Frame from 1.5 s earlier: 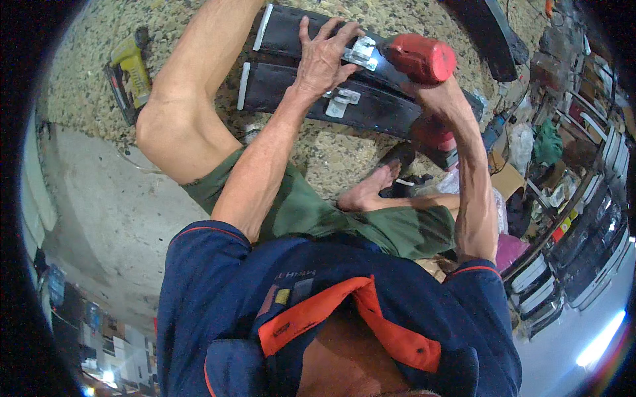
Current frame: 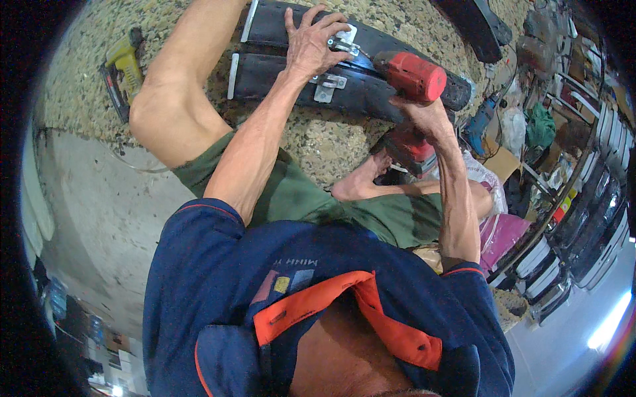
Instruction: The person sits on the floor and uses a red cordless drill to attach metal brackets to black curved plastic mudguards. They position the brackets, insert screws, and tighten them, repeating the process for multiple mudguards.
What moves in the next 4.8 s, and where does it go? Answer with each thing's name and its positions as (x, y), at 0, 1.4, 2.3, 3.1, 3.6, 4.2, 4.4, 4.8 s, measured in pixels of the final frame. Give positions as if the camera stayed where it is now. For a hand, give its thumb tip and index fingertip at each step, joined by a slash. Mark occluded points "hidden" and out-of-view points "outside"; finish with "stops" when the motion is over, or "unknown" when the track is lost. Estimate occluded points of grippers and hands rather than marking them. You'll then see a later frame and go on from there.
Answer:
red cordless drill: (413, 91) (415, 98) (410, 78) (398, 76) (397, 75) (393, 70) (388, 69) (373, 61)
left hand: (347, 57)/(349, 29) (368, 61)/(367, 53) (361, 58)/(363, 48) (333, 53)/(340, 22) (339, 54)/(348, 30) (324, 43)/(342, 36) (321, 43)/(338, 36) (319, 44)/(332, 36)
right hand: (392, 99)/(398, 89) (392, 102)/(399, 85) (393, 88)/(397, 66) (384, 85)/(387, 67) (387, 87)/(390, 73) (375, 80)/(382, 65) (371, 79)/(379, 65) (372, 76)/(376, 62)

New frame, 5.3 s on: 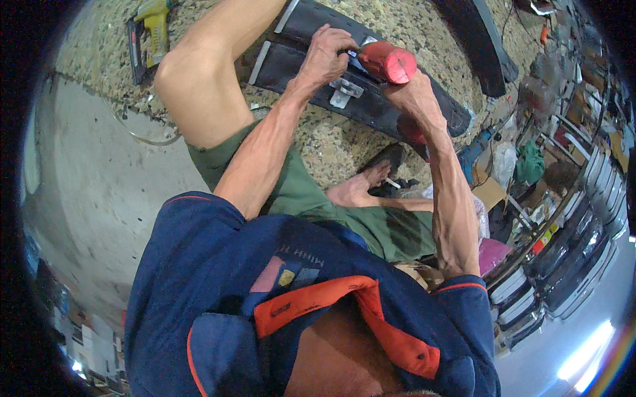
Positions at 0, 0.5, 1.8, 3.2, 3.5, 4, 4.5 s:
red cordless drill: (393, 72) (461, 106) (431, 174) stops
black curved mudguard: (378, 46) (378, 46) (378, 46) (372, 63) (358, 60) (259, 58) (341, 83)
black curved mudguard: (360, 99) (360, 99) (360, 99) (353, 98) (332, 109) (251, 112) (320, 137)
long bent metal bracket: hidden hidden (439, 138) (439, 138) (439, 138) (429, 138) (418, 139)
left hand: (340, 53)/(355, 46) (389, 52)/(395, 41) (328, 82)/(341, 67) (274, 22)/(257, 30) (209, 30)/(206, 38) (104, 112)/(82, 122) (418, 149)/(419, 114)
right hand: (385, 83)/(389, 75) (419, 101)/(423, 75) (414, 161)/(417, 170) (442, 109)/(459, 110) (426, 104)/(442, 103) (443, 121)/(455, 119) (442, 129)/(441, 122)

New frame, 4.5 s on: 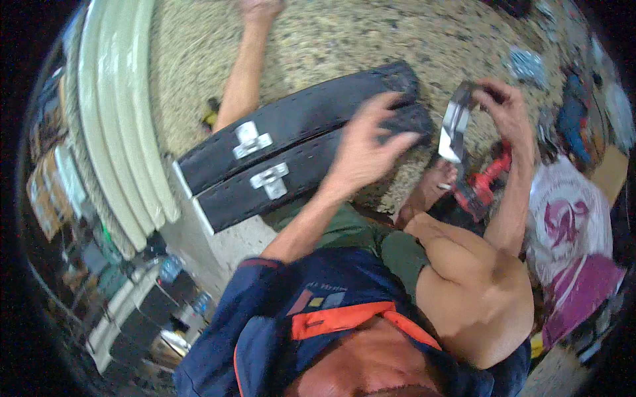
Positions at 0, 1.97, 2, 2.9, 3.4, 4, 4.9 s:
long bent metal bracket: (456, 123) (403, 103) stops
left hand: (412, 138)/(396, 97) (407, 107)/(411, 106) (407, 107)/(410, 106) (407, 102)/(416, 102) stops
right hand: (476, 96)/(473, 87) (396, 78)/(399, 74) (396, 79)/(399, 75) (503, 60)/(509, 62) (397, 78)/(393, 74) (393, 81)/(393, 78) (529, 89)/(537, 94)

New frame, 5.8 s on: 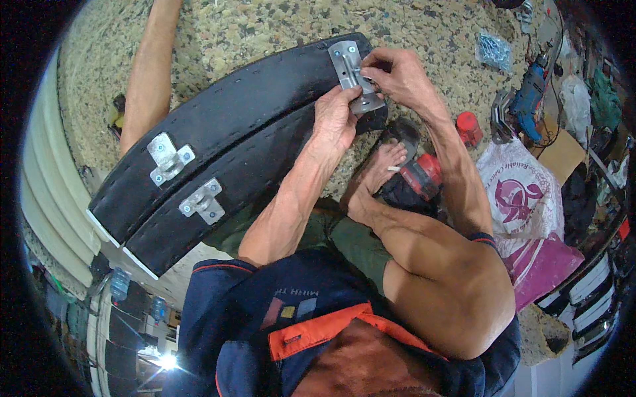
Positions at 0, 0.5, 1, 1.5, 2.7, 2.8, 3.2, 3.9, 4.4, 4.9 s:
red cordless drill: (432, 167) (432, 167) (432, 167) (432, 167) (432, 167) (432, 167) (432, 167) (454, 160) (436, 114) (464, 102)
left hand: (359, 87)/(365, 81) (357, 89)/(360, 81) (352, 89)/(354, 83) (354, 90)/(359, 84) (359, 91)/(362, 83) (359, 90)/(362, 84) (354, 88)/(363, 85) (350, 86)/(359, 87) (353, 85)/(363, 89) (344, 95)/(346, 103)
right hand: (364, 73)/(366, 69) (361, 72)/(360, 64) (345, 74)/(359, 72) (487, 65)/(492, 69) (352, 84)/(347, 73) (350, 83)/(346, 71) (358, 61)/(368, 58) (457, 144)/(462, 144) (423, 126)/(430, 105) (443, 108)/(449, 101)

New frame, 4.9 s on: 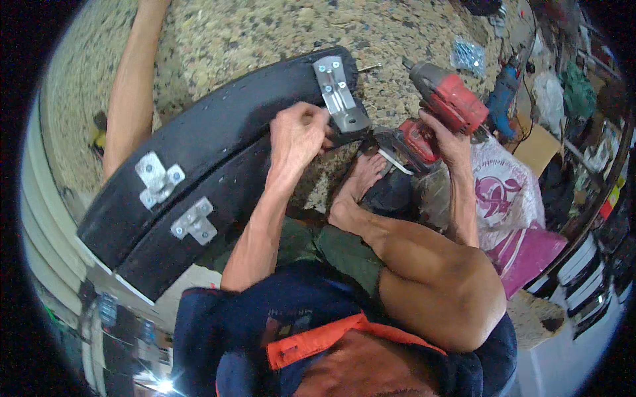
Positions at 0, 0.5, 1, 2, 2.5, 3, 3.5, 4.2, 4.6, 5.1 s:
red cordless drill: (443, 109) (453, 128) (442, 123) (432, 128) (417, 123) (406, 83) (391, 72) (375, 76) (377, 73) (384, 76)
screwdriver bit: (370, 68) (379, 73) (389, 78) (371, 101) hidden hidden hidden hidden hidden hidden
left hand: (328, 108)/(328, 116) (376, 69)/(375, 63) (379, 81)/(385, 71) (356, 102)/(365, 95) (342, 103)/(365, 87) (325, 71)/(348, 53) (335, 125)/(341, 101) (350, 118)/(350, 105) (352, 118)/(349, 106) (346, 117)/(346, 105)
right hand: (421, 115)/(427, 108) (425, 133)/(430, 125) (414, 132)/(420, 116) (417, 149)/(419, 125) (407, 141)/(399, 117) (394, 99)/(391, 72) (394, 72)/(389, 53) (392, 75)/(379, 54) (389, 73)/(381, 54) (390, 78)/(385, 59)

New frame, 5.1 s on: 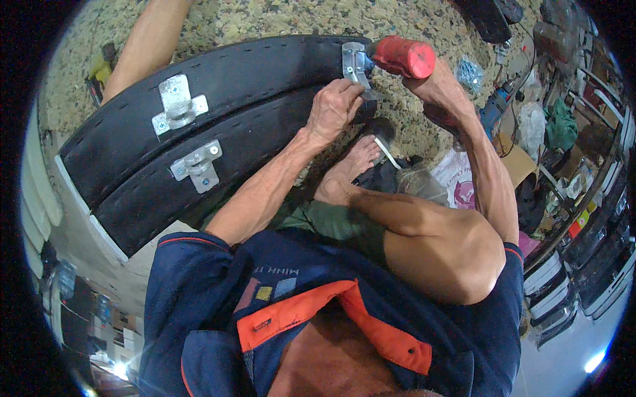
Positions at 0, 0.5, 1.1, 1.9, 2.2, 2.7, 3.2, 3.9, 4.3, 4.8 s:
red cordless drill: (411, 67) (411, 83) (413, 107) (410, 112) (409, 108) (408, 110) (404, 114) (417, 120) (424, 112) (419, 109)
left hand: (358, 100)/(362, 89) (357, 83)/(370, 54) (359, 112)/(364, 73) (423, 117)/(405, 85) (418, 117)/(402, 95) (418, 120)/(400, 95) (407, 118)/(393, 89) (401, 118)/(375, 81) (438, 123)/(424, 85) (437, 108)/(430, 99)
right hand: (405, 74)/(404, 58) (405, 93)/(404, 79) (405, 115)/(405, 95) (397, 113)/(403, 99) (398, 114)/(401, 98) (401, 116)/(401, 98) (395, 118)/(399, 100) (413, 131)/(408, 114) (401, 120)/(400, 104) (399, 124)/(398, 110)

